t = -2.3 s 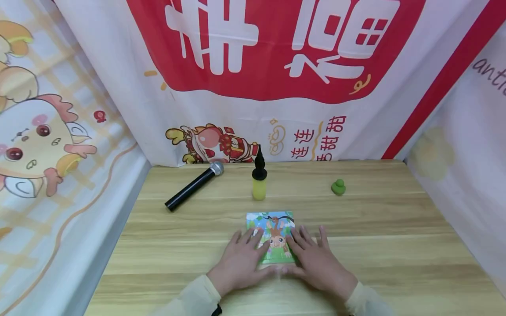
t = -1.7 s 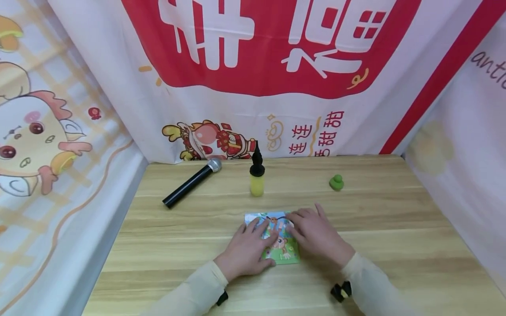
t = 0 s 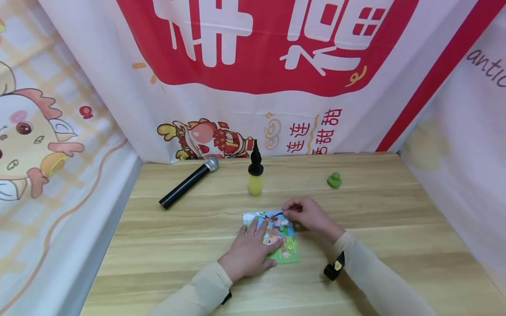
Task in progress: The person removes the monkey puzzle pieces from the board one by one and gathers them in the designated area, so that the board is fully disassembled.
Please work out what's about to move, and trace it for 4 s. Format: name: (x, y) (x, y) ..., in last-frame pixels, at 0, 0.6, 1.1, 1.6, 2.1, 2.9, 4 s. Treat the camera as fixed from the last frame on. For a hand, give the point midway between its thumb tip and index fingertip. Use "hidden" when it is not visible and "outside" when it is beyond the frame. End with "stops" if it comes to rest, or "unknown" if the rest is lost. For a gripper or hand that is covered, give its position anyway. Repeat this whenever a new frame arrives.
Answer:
blue puzzle piece with branch: (284, 217) (341, 213) stops
left hand: (277, 251) (277, 251) (278, 250) (277, 250) (266, 247) (260, 236) (263, 244)
right hand: (281, 212) (338, 206) (341, 205) (324, 200) (272, 215) (267, 219) (266, 214)

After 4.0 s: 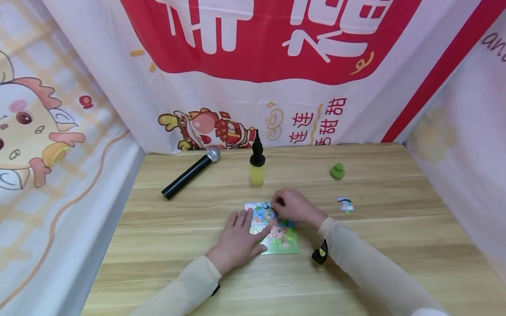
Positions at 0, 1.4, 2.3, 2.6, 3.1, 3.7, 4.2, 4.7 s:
blue puzzle piece with monkey tail: (268, 210) (320, 208) stops
blue puzzle piece with green leaves: (254, 209) (254, 209) (254, 209) (254, 209) (254, 209) (255, 210) (255, 210) (278, 204)
left hand: (265, 236) (265, 235) (250, 216) stops
right hand: (268, 206) (320, 199) (259, 210) (255, 211) (254, 210) (255, 206) (255, 206) (280, 198)

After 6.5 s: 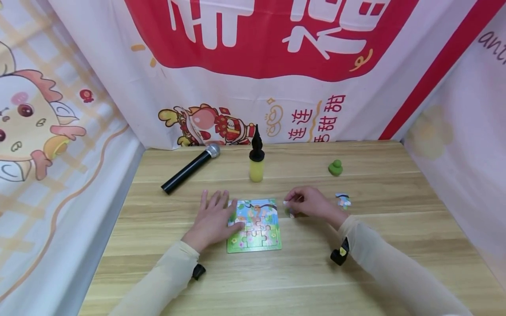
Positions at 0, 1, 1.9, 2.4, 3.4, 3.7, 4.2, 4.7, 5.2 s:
puzzle piece with monkey ear: (270, 221) (274, 220) (270, 220) (270, 216) (350, 223) stops
right hand: (282, 203) (268, 220) (268, 218) (268, 213) (350, 217) (349, 212) (322, 209) (260, 212) (249, 216)

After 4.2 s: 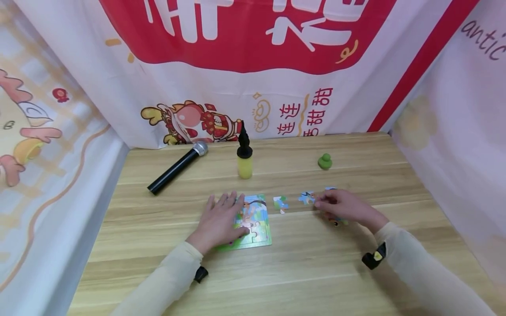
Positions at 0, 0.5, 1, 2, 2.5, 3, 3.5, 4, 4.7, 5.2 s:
puzzle piece with monkey face: (245, 220) (245, 220) (245, 220) (242, 219) (244, 216) (305, 212) (315, 220) (312, 216) stops
left hand: (243, 211) (228, 213) unknown
right hand: (311, 205) (249, 210) (238, 215) (237, 212) (238, 205) (300, 202) (311, 209) (294, 204) (226, 217) (226, 217)

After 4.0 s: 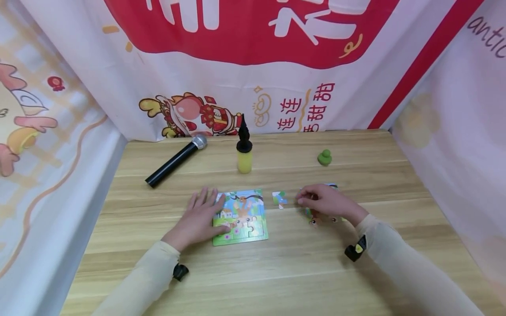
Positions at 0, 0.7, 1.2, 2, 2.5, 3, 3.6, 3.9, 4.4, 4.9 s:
puzzle piece with little house: (225, 218) (225, 218) (222, 215) (244, 212) (282, 217) (284, 218) hidden hidden hidden hidden
right hand: (293, 200) (225, 213) (225, 212) (245, 208) (283, 212) (276, 210) (252, 221) (251, 220) (252, 220) (257, 217)

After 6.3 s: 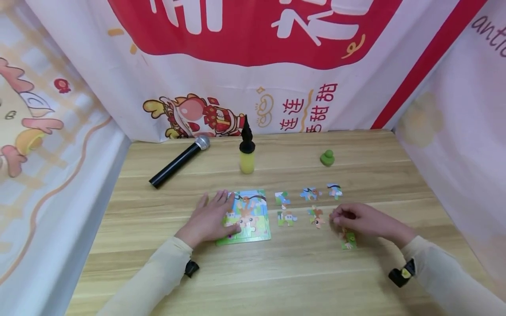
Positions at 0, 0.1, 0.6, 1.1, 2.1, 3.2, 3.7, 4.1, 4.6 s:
green edge puzzle piece with pink flower: (244, 233) (244, 233) (244, 233) (242, 230) (291, 223) (323, 243) hidden hidden hidden
left hand: (234, 210) (232, 210) (222, 212) (223, 212) unknown
right hand: (329, 219) (318, 217) (246, 221) (241, 223) (293, 216) (314, 228) (243, 218) (224, 222) (223, 219)

